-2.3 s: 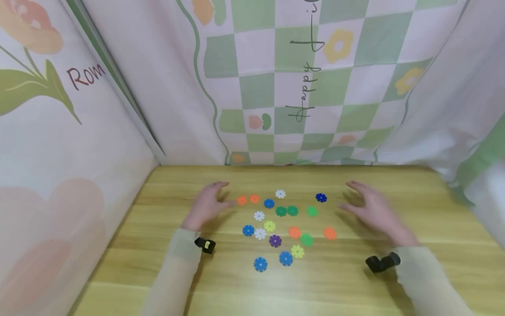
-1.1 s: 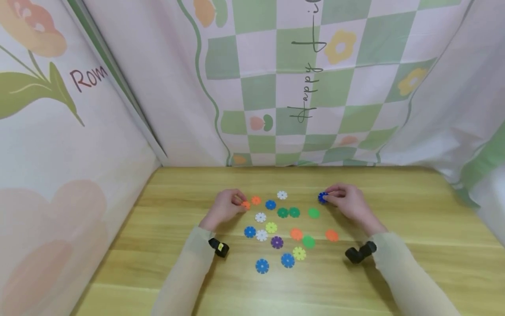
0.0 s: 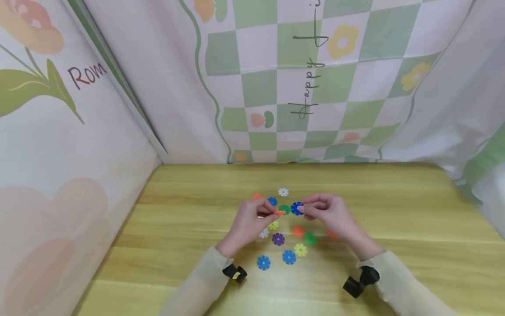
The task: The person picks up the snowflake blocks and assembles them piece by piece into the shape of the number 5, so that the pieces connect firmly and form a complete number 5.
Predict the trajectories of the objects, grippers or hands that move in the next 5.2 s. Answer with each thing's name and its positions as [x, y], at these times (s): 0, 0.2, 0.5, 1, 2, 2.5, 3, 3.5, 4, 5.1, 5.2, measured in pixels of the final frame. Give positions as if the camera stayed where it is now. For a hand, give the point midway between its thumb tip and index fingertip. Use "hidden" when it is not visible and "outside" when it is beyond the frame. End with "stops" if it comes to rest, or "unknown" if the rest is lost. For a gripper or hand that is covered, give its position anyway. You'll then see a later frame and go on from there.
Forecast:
orange snowflake block: [281, 212] [282, 213] [282, 215] [281, 213] [281, 210] [290, 209] [296, 207] [296, 207] [291, 209] stops
white snowflake block: hidden hidden hidden hidden hidden [263, 214] [262, 211] [263, 208] [275, 211] [281, 212] [282, 213]
left hand: [289, 216] [291, 216] [292, 218] [292, 217] [293, 213] [279, 210] [274, 213] [275, 210] [285, 208] [288, 210] [289, 210]
right hand: [312, 206] [309, 208] [307, 210] [305, 209] [299, 211] [306, 210] [313, 207] [313, 209] stops

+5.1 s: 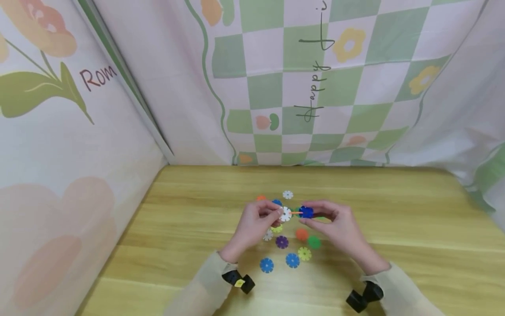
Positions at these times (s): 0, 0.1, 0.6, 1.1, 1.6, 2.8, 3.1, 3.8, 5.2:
dark blue snowflake block: [306, 212] [308, 213] [307, 215] [312, 215] [317, 217] [318, 217] [317, 218] [314, 223] [317, 227]
orange snowflake block: [296, 213] [297, 214] [297, 216] [302, 214] [307, 216] [307, 216] [307, 217] [303, 222] [306, 227]
white snowflake block: [285, 214] [286, 215] [287, 216] [291, 213] [296, 214] [297, 215] [296, 216] [292, 221] [294, 226]
blue snowflake block: [256, 231] [256, 231] [256, 231] [256, 231] [255, 230] [264, 221] [269, 217] [279, 221] [283, 226]
left hand: [293, 212] [293, 213] [296, 214] [276, 207] [268, 231] [276, 222] [280, 219] [288, 222] [293, 228]
right hand: [313, 213] [313, 212] [310, 215] [314, 216] [319, 218] [320, 218] [319, 219] [316, 223] [309, 228]

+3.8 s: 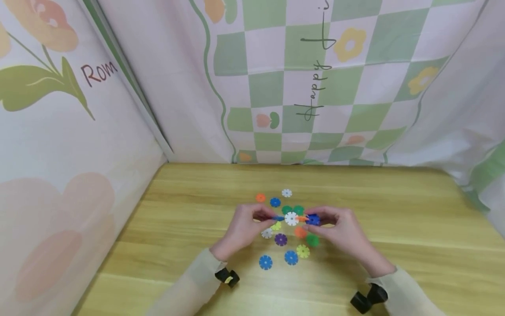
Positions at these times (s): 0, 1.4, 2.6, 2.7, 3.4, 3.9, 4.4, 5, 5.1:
dark blue snowflake block: [313, 220] [316, 224] [317, 220] [318, 220] [318, 221] [322, 222] stops
orange snowflake block: [302, 219] [306, 224] [307, 218] [307, 219] [308, 220] [311, 221] stops
white snowflake block: [291, 219] [294, 224] [296, 218] [296, 218] [297, 220] [299, 220] stops
blue snowflake block: [279, 219] [283, 224] [285, 218] [285, 219] [286, 221] [288, 221] stops
orange snowflake block: [260, 197] [260, 197] [260, 197] [260, 197] [262, 198] [262, 199] [266, 207] [274, 217] [274, 218]
left hand: [288, 220] [293, 226] [276, 199] [274, 195] [273, 199] [275, 199] [278, 205] [284, 215] [285, 217]

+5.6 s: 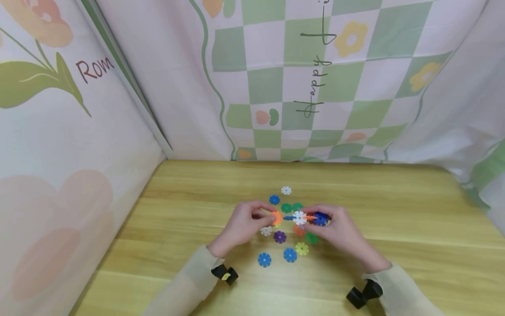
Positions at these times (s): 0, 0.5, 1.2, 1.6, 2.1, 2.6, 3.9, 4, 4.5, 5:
dark blue snowflake block: [321, 219] [320, 221] [322, 214] [322, 210] [324, 212] [316, 211] [334, 211] [334, 211] [339, 210] hidden
orange snowflake block: [310, 218] [310, 218] [311, 212] [311, 207] [313, 210] [308, 211] [329, 211] [329, 211] [334, 210] [333, 209]
white snowflake block: [299, 217] [298, 217] [299, 212] [299, 207] [301, 209] [298, 210] [319, 209] [319, 209] [324, 208] [326, 205]
blue snowflake block: [288, 218] [288, 217] [288, 212] [288, 206] [291, 209] [289, 209] [309, 206] [309, 206] [315, 206] [316, 202]
orange snowflake block: [276, 217] [277, 218] [278, 213] [277, 208] [281, 209] [279, 209] [299, 204] [299, 204] [304, 203] [306, 199]
left hand: [287, 216] [287, 215] [287, 209] [287, 205] [290, 207] [289, 207] [303, 192] [305, 192] [303, 196] [298, 198]
right hand: [311, 220] [310, 220] [310, 215] [311, 211] [313, 211] [302, 213] [317, 210] [318, 210] [322, 209] [323, 205]

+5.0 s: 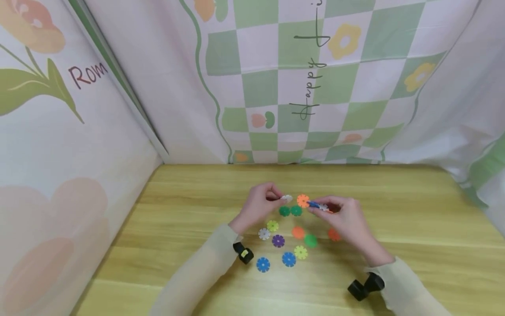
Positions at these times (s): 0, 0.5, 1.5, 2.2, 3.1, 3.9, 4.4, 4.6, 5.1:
dark blue snowflake block: hidden hidden hidden [318, 247] [310, 254] [316, 254] stops
orange snowflake block: [331, 212] [324, 213] hidden [314, 236] [306, 242] [313, 242] stops
white snowflake block: [324, 207] [318, 209] [312, 212] [308, 226] [303, 231] [308, 231] stops
blue snowflake block: [314, 205] [309, 205] [305, 208] [304, 215] [302, 220] [306, 220] stops
orange snowflake block: [303, 201] [298, 202] [297, 203] [298, 205] [298, 210] [302, 211] stops
white snowflake block: [286, 198] [290, 208] [289, 206] [288, 209] [287, 211] [292, 214] stops
blue snowflake block: hidden hidden hidden hidden hidden [270, 204] [271, 207] [273, 205] [282, 214]
left hand: [296, 201] [300, 211] [299, 208] [299, 211] [298, 214] [284, 205] [285, 209] [286, 207] [290, 215]
right hand: [320, 208] [315, 205] [309, 204] [314, 204] [312, 209] [317, 210] stops

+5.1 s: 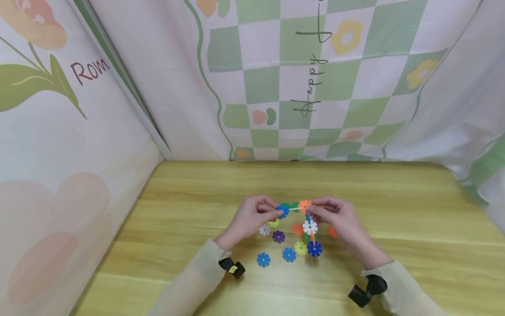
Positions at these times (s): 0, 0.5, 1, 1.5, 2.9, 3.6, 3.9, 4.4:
dark blue snowflake block: [315, 249] [307, 250] [305, 247] [305, 248] [312, 245] [310, 243] [308, 243] [303, 240]
orange snowflake block: [305, 206] [303, 207] [302, 207] [306, 209] [316, 209] [314, 211] stops
white snowflake block: [294, 209] [293, 209] [293, 208] [296, 210] [305, 210] [303, 211] stops
blue snowflake block: [282, 211] [282, 209] [283, 208] [286, 209] [295, 209] [293, 211] stops
yellow snowflake block: [274, 223] [274, 223] [274, 223] [274, 223] [274, 216] [278, 213] stops
right hand: [319, 206] [317, 208] [315, 207] [310, 211] [319, 210] [317, 212] stops

